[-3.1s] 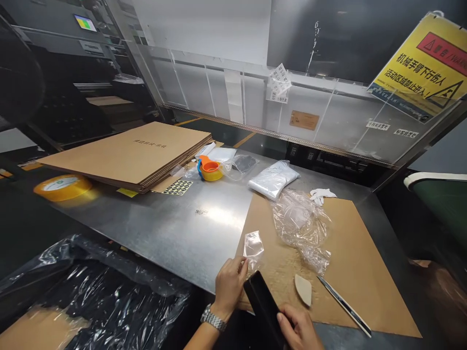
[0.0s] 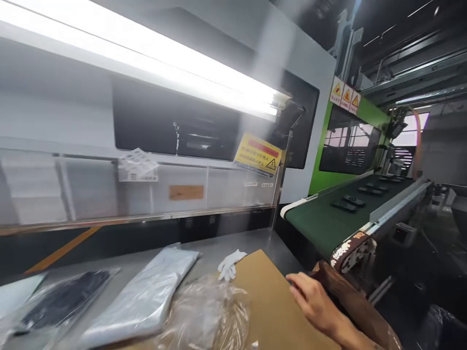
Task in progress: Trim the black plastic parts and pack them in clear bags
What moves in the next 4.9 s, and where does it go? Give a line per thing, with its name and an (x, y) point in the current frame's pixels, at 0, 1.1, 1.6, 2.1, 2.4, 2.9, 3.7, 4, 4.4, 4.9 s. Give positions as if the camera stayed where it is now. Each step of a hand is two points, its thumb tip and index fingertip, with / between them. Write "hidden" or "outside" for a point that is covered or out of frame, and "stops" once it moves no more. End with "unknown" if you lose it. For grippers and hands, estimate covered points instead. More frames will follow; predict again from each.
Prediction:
black plastic shell: (344, 206) (289, 257) (273, 349) outside hidden outside outside hidden hidden hidden
right hand: (292, 289)/(285, 282) (285, 286)/(283, 271) outside outside outside outside outside outside outside outside

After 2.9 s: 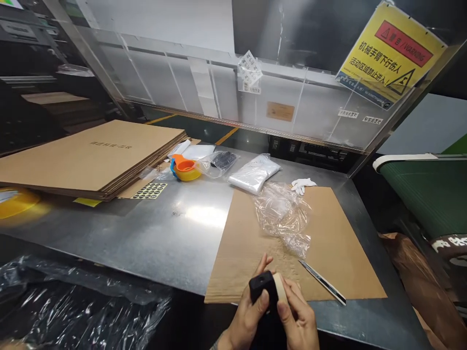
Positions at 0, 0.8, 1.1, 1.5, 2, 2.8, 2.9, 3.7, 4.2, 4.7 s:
black plastic shell: (265, 301) (256, 301) (251, 317) (250, 319) (242, 311) (236, 302) (240, 305) (241, 315) (242, 294) (249, 284)
beige wedge-shaped pad: (279, 290) (265, 296) (266, 294) (275, 285) (258, 301) (278, 287) (275, 283) (282, 281) (281, 262) (285, 263)
metal utility knife: (323, 282) (323, 282) (323, 282) (323, 282) (323, 282) (323, 282) (323, 282) (323, 282) (323, 282) (317, 272)
left hand: (263, 292)/(266, 261) (257, 269)/(276, 274) (262, 277)/(280, 301) (259, 278)/(271, 271) (253, 268)/(267, 263) (246, 264)/(262, 256) (249, 267)/(265, 260) (250, 276)/(271, 272) (258, 277)/(258, 266) (249, 266)/(262, 266)
right hand: (282, 306)/(278, 276) (275, 306)/(265, 284) (276, 307)/(258, 291) (277, 297)/(263, 277) (260, 321)/(243, 301) (285, 302)/(273, 286) (284, 296)/(269, 279) (285, 291)/(273, 276) (286, 269)/(286, 255) (316, 274)/(316, 271)

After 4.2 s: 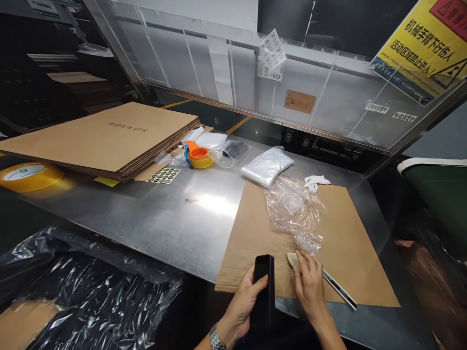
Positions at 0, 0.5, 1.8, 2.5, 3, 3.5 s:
black plastic shell: (263, 295) (271, 287) (268, 300) (275, 309) (276, 308) (274, 304)
metal utility knife: (336, 285) (328, 274) (319, 302) (311, 303) (312, 304) (307, 316)
left hand: (272, 274)/(270, 262) (263, 262)/(276, 263) (260, 279)/(284, 287) (265, 302)/(285, 313) (270, 300)/(285, 320) (267, 297)/(282, 314)
right hand: (297, 267)/(297, 253) (328, 276)/(327, 273) (314, 306)/(305, 297) (312, 303)/(315, 325) (311, 306)/(318, 329) (307, 311)/(315, 336)

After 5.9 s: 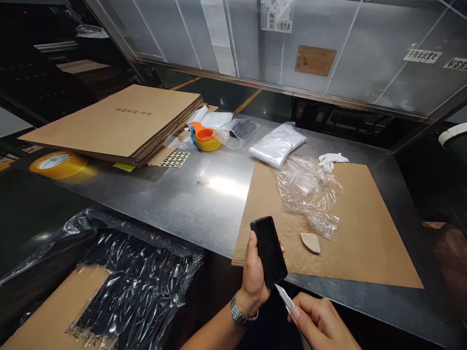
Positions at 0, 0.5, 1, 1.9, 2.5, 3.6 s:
black plastic shell: (269, 251) (268, 251) (266, 251) (241, 256) (242, 258) (257, 251)
metal utility knife: (292, 310) (292, 310) (288, 310) (276, 303) (277, 303) (298, 287)
left hand: (253, 230)/(279, 240) (252, 231)/(278, 239) (248, 236)/(272, 239) (213, 261)/(225, 229) (214, 263)/(224, 232) (240, 232)/(265, 236)
right hand: (287, 307)/(297, 335) (286, 308)/(298, 335) (281, 305)/(290, 331) (294, 305)/(280, 288) (295, 306)/(281, 291) (306, 298)/(298, 274)

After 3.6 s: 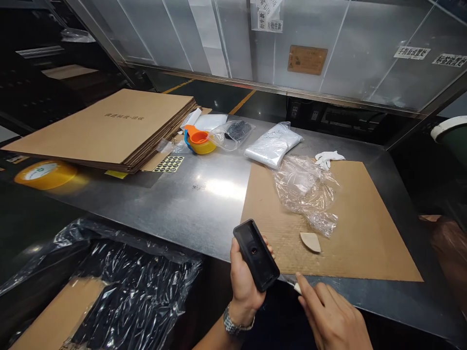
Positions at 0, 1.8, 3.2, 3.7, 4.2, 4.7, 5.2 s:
black plastic shell: (256, 255) hidden (270, 261) (264, 257) (270, 261) (270, 257) (273, 260)
metal utility knife: (298, 289) (298, 294) (299, 294) (296, 321) (302, 301) (312, 295) (299, 281)
right hand: (307, 300)/(299, 276) (306, 301)/(297, 280) (304, 295)/(310, 311) (291, 305)/(289, 334) (294, 302)/(284, 292) (298, 295)/(313, 314) (286, 289)/(303, 301)

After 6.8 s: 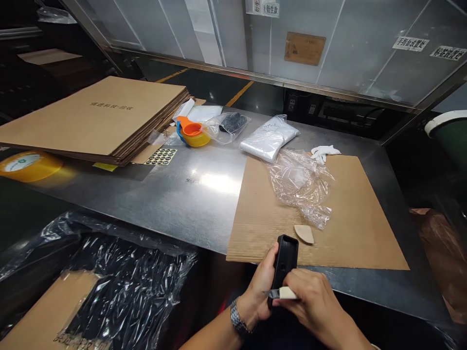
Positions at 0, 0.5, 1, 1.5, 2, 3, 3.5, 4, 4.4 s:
black plastic shell: (284, 268) (288, 289) (279, 266) (281, 274) (276, 256) (270, 245) (269, 248) stops
metal utility knife: (288, 294) (312, 250) (301, 277) (339, 230) (344, 225) (343, 231) stops
left hand: (278, 243)/(287, 261) (283, 253)/(302, 281) (268, 240)/(289, 259) (276, 246)/(297, 269) (270, 234)/(288, 247) (259, 226)/(278, 233) unknown
right hand: (274, 294)/(290, 300) (296, 249)/(296, 254) (286, 289)/(287, 268) (325, 226)/(325, 229) (344, 228)/(343, 223) (297, 279)/(293, 289) (280, 277)/(289, 292) (286, 283)/(287, 293) (280, 276)/(286, 293)

